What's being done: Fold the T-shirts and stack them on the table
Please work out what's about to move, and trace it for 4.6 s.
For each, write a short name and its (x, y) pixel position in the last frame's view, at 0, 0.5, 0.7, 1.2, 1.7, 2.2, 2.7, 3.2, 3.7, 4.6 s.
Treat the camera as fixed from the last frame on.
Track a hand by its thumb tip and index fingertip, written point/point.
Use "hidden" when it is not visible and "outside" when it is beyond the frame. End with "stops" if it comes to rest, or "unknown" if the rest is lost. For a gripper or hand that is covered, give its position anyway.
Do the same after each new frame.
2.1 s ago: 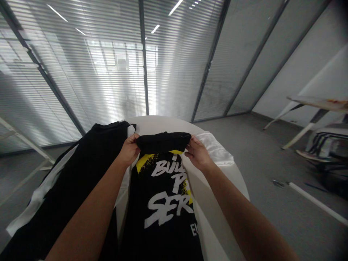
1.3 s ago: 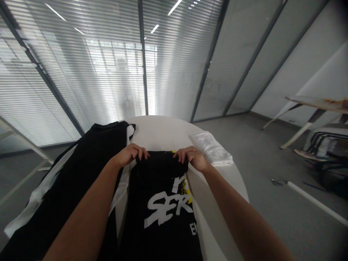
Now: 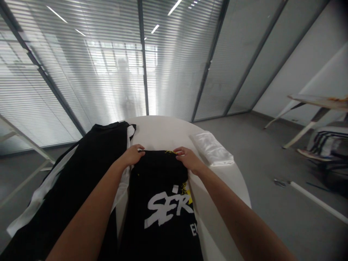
black T-shirt with yellow and white print: (162, 204) (162, 205) (162, 205) (162, 205) (161, 204) (161, 204) (161, 201) (161, 199) (162, 196) (161, 200)
left hand: (145, 153)/(145, 150) (155, 152)/(152, 146) (162, 159)/(161, 150) (156, 155)/(153, 152) (142, 156)/(146, 152) (141, 156)/(142, 154) (145, 150)/(143, 146) (145, 147)/(145, 144) (144, 143)/(143, 139) (139, 148)/(139, 144)
right hand: (176, 158)/(173, 152) (172, 150)/(169, 143) (165, 161)/(163, 152) (166, 158)/(164, 151) (175, 153)/(171, 150) (174, 150)/(174, 147) (177, 146)/(177, 143) (176, 147)/(179, 139) (178, 143)/(176, 141) (180, 152)/(178, 149)

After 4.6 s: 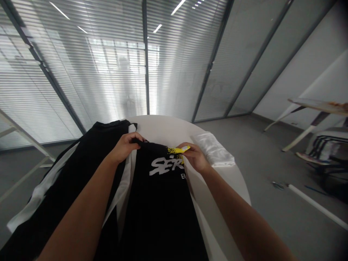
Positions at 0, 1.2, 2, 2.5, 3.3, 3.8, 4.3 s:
black T-shirt with yellow and white print: (163, 199) (162, 201) (161, 202) (161, 202) (160, 185) (159, 178) (157, 173)
left hand: (141, 147)/(142, 142) (147, 149)/(143, 152) (163, 157)/(162, 148) (156, 153)/(151, 151) (145, 143)/(146, 143) (149, 139)/(146, 137) (147, 138)/(145, 136)
right hand: (182, 152)/(180, 149) (180, 151)/(179, 150) (168, 158)/(167, 148) (170, 156)/(171, 150) (182, 148)/(180, 144) (180, 143)/(181, 142) (180, 142)/(184, 138)

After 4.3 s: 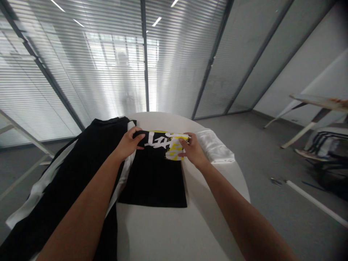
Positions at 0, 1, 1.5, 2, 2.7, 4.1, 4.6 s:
black T-shirt with yellow and white print: (156, 170) (158, 166) (159, 168) (159, 172) (160, 175) (215, 138) (208, 144)
left hand: (146, 135)/(144, 133) (140, 135)/(143, 140) (159, 152)/(157, 147) (152, 147)/(151, 151) (157, 146)/(156, 148) (142, 148)/(142, 143) (143, 148)/(142, 143)
right hand: (180, 139)/(184, 134) (181, 145)/(177, 144) (165, 160)/(166, 148) (171, 151)/(173, 154) (169, 157)/(167, 157) (225, 134)/(225, 136) (201, 129)/(202, 124)

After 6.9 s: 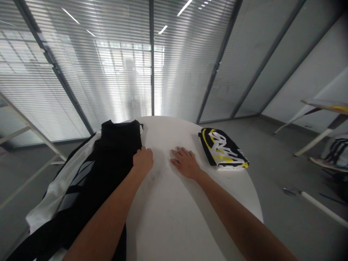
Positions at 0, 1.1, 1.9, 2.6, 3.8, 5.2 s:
black Nike T-shirt: (101, 181) (91, 189) (97, 183) hidden (157, 189) (155, 179)
left hand: (148, 155)/(149, 155) (129, 145)/(122, 145) (144, 145)/(143, 144) unknown
right hand: (172, 160)/(172, 151) (172, 160)/(172, 151) (173, 160)/(173, 151) (176, 158)/(173, 152) (198, 173)/(199, 172) (188, 132)/(191, 126)

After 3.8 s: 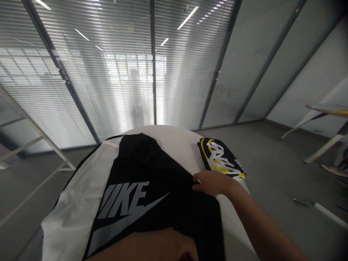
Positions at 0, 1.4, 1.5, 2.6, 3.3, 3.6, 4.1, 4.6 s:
black Nike T-shirt: (155, 199) (154, 190) (154, 191) (158, 189) (161, 190) stops
left hand: outside (105, 151)/(104, 150) (107, 152)/(104, 149) (108, 149)/(104, 146) (147, 165)/(148, 158) (149, 170)/(150, 161) (150, 173)/(151, 168) (148, 160)/(147, 158)
right hand: (194, 184)/(195, 183) (186, 143)/(189, 137) (177, 147)/(179, 141) (215, 135)/(215, 130) (153, 165)/(153, 157) (156, 169)/(154, 160) (157, 175)/(156, 165) (159, 162)/(158, 158)

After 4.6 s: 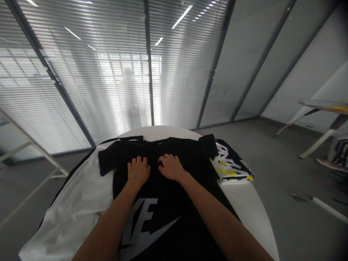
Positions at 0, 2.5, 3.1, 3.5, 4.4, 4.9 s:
right hand: (160, 167)/(159, 162) (159, 164)/(158, 157) (159, 164)/(158, 157) (159, 164)/(158, 157) (178, 148)/(176, 145) (206, 146)/(208, 142)

